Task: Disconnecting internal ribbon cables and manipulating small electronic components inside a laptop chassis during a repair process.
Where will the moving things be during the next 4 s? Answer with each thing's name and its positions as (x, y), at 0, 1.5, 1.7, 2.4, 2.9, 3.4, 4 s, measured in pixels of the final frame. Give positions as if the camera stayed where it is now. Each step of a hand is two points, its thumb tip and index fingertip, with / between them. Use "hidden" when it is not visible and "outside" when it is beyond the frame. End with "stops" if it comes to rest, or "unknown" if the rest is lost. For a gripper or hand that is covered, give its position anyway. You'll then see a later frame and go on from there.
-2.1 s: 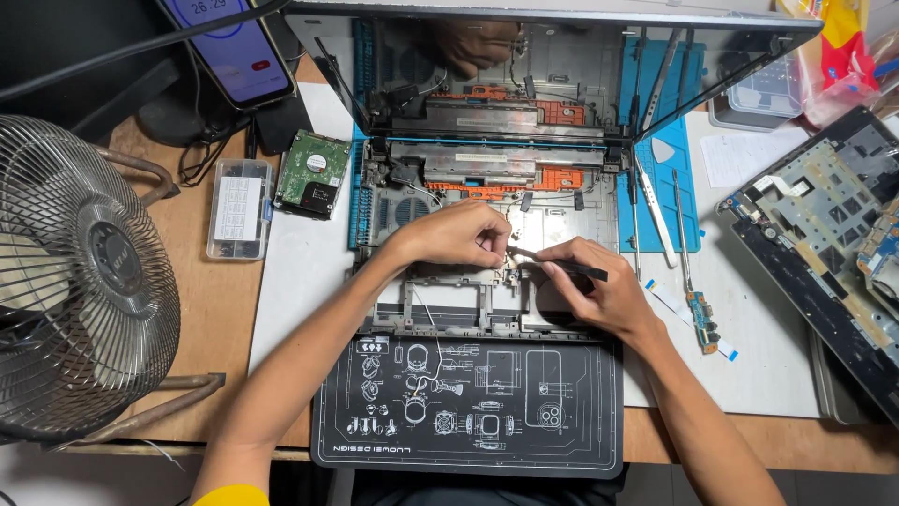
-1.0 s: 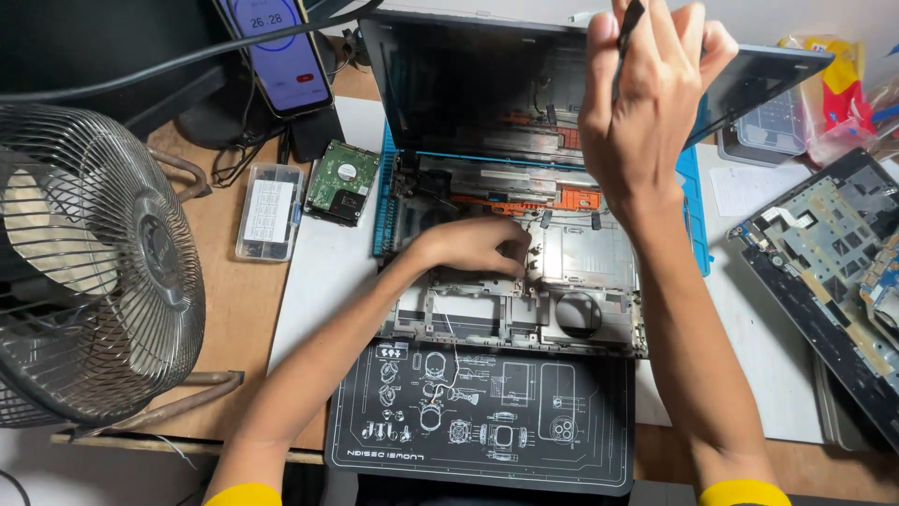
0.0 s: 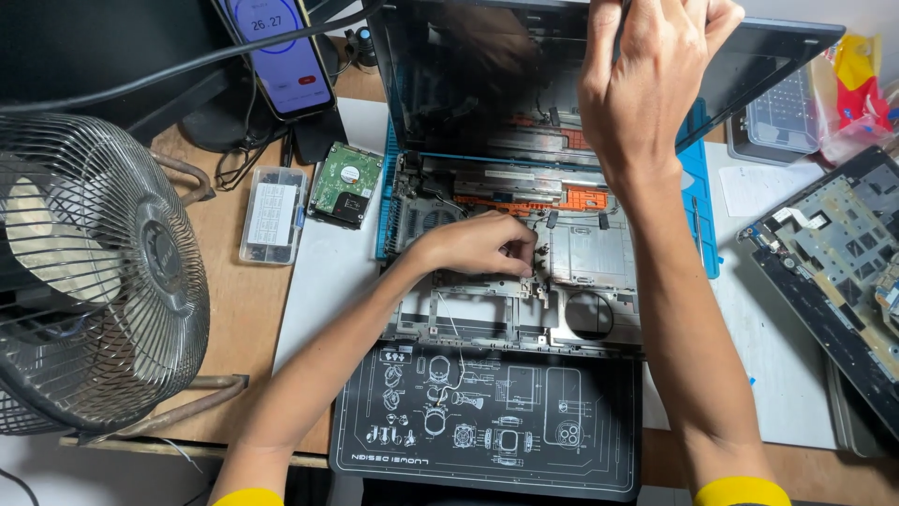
black tweezers: (622, 17) (623, 15) (623, 15) (625, 2) (624, 6) (622, 11) (638, 65)
laptop screen lid: (541, 80) (542, 80) (542, 80) (543, 81) (542, 81) (543, 81) (547, 99)
right hand: outside/(615, 17) outside/(611, 8) outside/(612, 13) outside/(609, 1) outside/(608, 8) outside/(608, 8) (625, 56)/(612, 2)

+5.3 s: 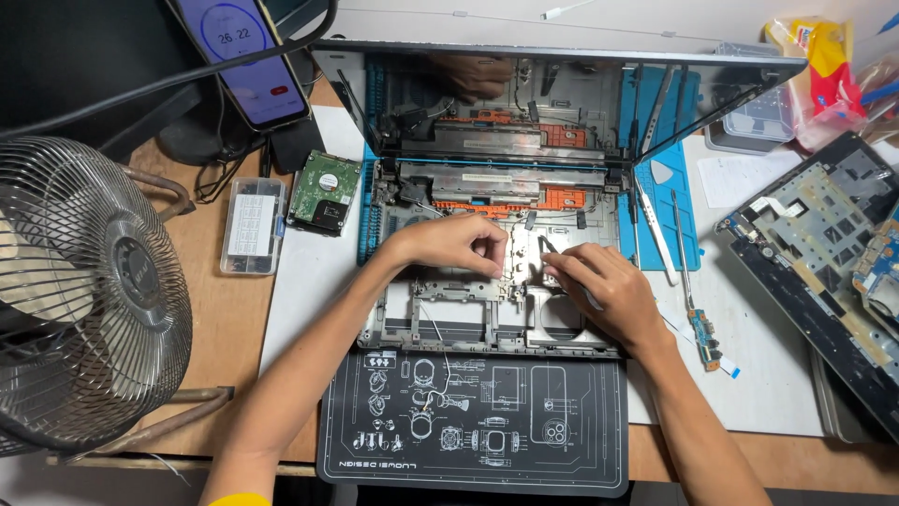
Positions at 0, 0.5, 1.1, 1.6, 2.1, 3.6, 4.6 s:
black tweezers: (569, 271) (576, 275) (576, 285) (579, 287) (576, 288) (576, 300) (589, 297)
left hand: (502, 281)/(497, 277) (502, 286)/(499, 281) (490, 288)/(482, 289) (496, 310)/(497, 315) (504, 312)/(507, 304) (510, 321)/(500, 308) (517, 314)/(507, 299)
right hand: (553, 268)/(546, 263) (559, 268)/(553, 263) (560, 275)/(556, 269) (559, 278)/(554, 273) (558, 277)/(553, 272) (552, 289)/(542, 283) (550, 301)/(544, 309)

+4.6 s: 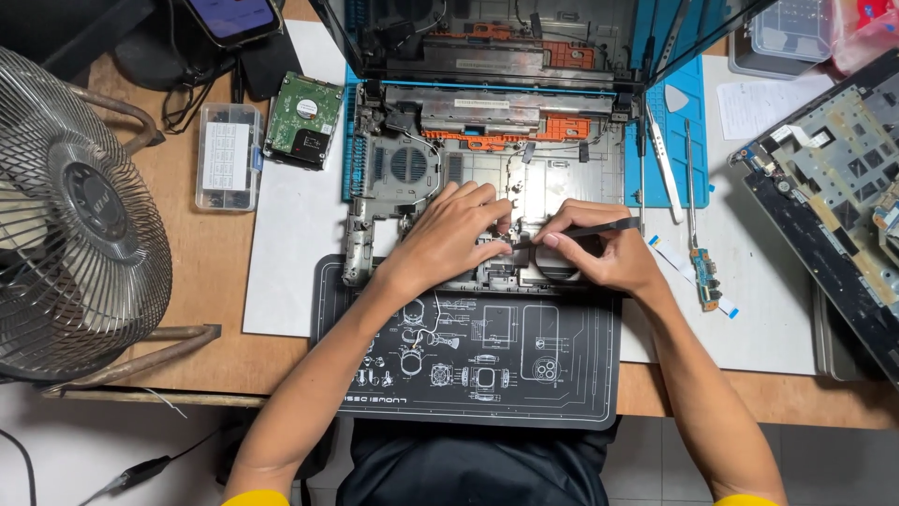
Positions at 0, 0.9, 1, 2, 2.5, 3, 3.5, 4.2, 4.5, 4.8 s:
black tweezers: (583, 231) (576, 236) (575, 237) (592, 225) (594, 223) (603, 205) (611, 182) (561, 166) (564, 170) (570, 167)
left hand: (507, 251)/(497, 235) (497, 246)/(496, 241) (496, 248)/(497, 243) (496, 265)/(502, 256) (489, 261)/(515, 262) (472, 215)/(492, 216) (484, 211)/(498, 195) stops
right hand: (541, 236)/(535, 244) (534, 242)/(528, 248) (532, 243)/(528, 248) (551, 226)/(543, 233) (554, 220)/(545, 229) (580, 193)/(569, 189) (609, 174)/(586, 157) (584, 183)/(576, 165) (577, 186)/(574, 173) (585, 186)/(581, 167)

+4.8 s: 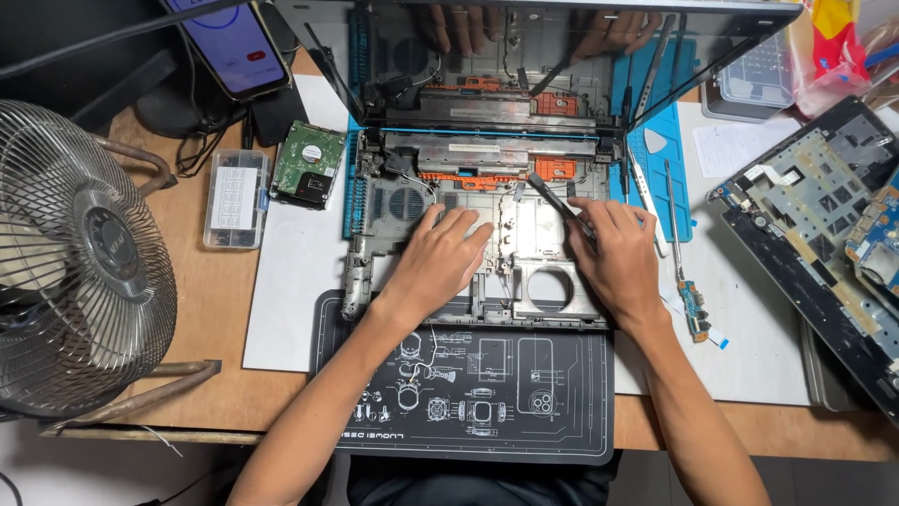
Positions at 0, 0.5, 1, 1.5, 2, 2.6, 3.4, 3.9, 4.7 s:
black tweezers: (559, 205) (575, 197) (605, 195) (627, 186) (633, 203) stops
small blue circuit board: (694, 309) (694, 309) (694, 309) (694, 309) (694, 309) (694, 309) (637, 306) (613, 291) (613, 293)
left hand: (480, 248)/(492, 232) (481, 247)/(492, 232) (482, 247)/(492, 233) (483, 248)/(492, 234) (523, 253)/(532, 239) (643, 290)/(652, 280) (606, 270)/(617, 259) stops
right hand: (574, 223)/(570, 206) (583, 218)/(583, 197) (614, 218)/(607, 208) (626, 220)/(622, 203) (647, 206)/(655, 198) (737, 312)/(740, 293) (643, 334)/(665, 322) (610, 310)/(626, 303) (609, 318)/(640, 303)

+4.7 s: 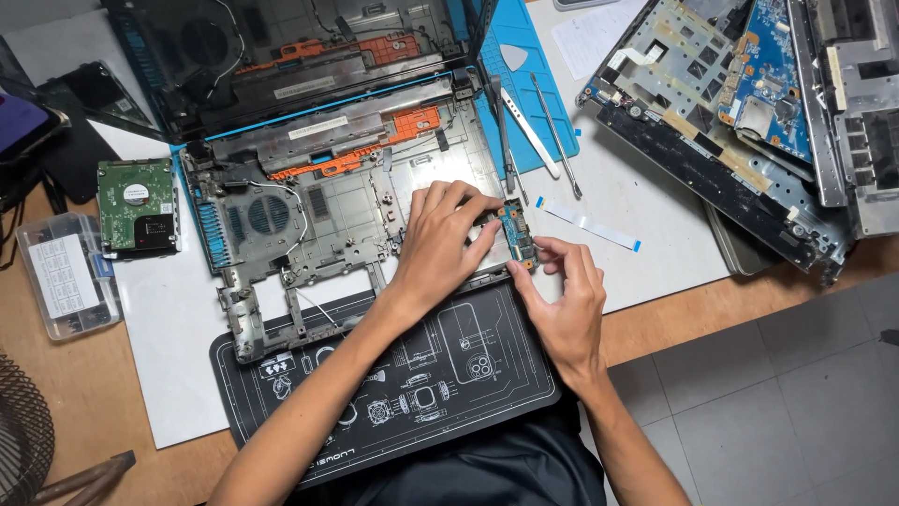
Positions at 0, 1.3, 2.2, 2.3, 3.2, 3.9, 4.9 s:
white ribbon cable with blue ends: (589, 224) (589, 224) (589, 224) (589, 224) (589, 224) (564, 221) (518, 227)
left hand: (496, 225)/(500, 209) (500, 223)/(499, 211) (492, 227)/(502, 224) (490, 229)/(502, 223) (481, 230)/(504, 218) (489, 230)/(505, 214) (462, 250)/(479, 219)
right hand: (510, 266)/(537, 240) (513, 253)/(536, 234) (517, 252)/(533, 232) (517, 252)/(532, 231) (509, 232)/(521, 214) (553, 230)/(558, 209) (551, 218)/(558, 214)

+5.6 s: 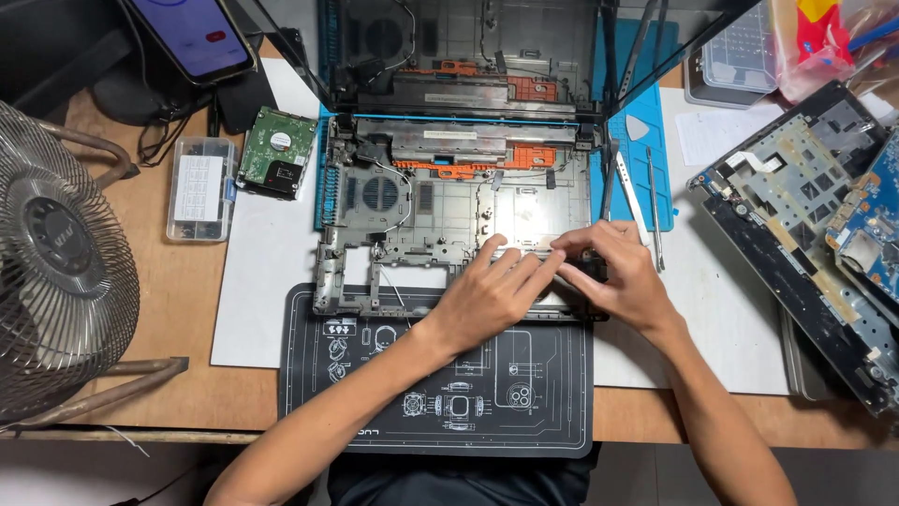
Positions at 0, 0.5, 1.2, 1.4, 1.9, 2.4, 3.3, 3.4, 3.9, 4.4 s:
white ribbon cable with blue ends: (541, 253) (549, 259) (554, 267) (554, 267) (560, 265) (555, 267) (557, 267) (556, 267) (554, 269) (561, 269)
left hand: (533, 271)/(562, 255) (514, 262)/(544, 242) (522, 266)/(546, 253) (523, 267)/(547, 252) (522, 270)/(546, 256) (521, 267)/(545, 255) (521, 267)/(546, 254) (521, 268)/(546, 254) (521, 269)/(549, 253) (531, 273)/(550, 255)
right hand: (554, 264)/(558, 252) (564, 254)/(566, 254) (590, 256)/(586, 252) (613, 274)/(601, 274) (599, 313)/(596, 304) (587, 313)/(588, 301) (584, 305)/(586, 300) (582, 302)/(585, 298) (568, 307)/(593, 306) (648, 263)/(644, 262)

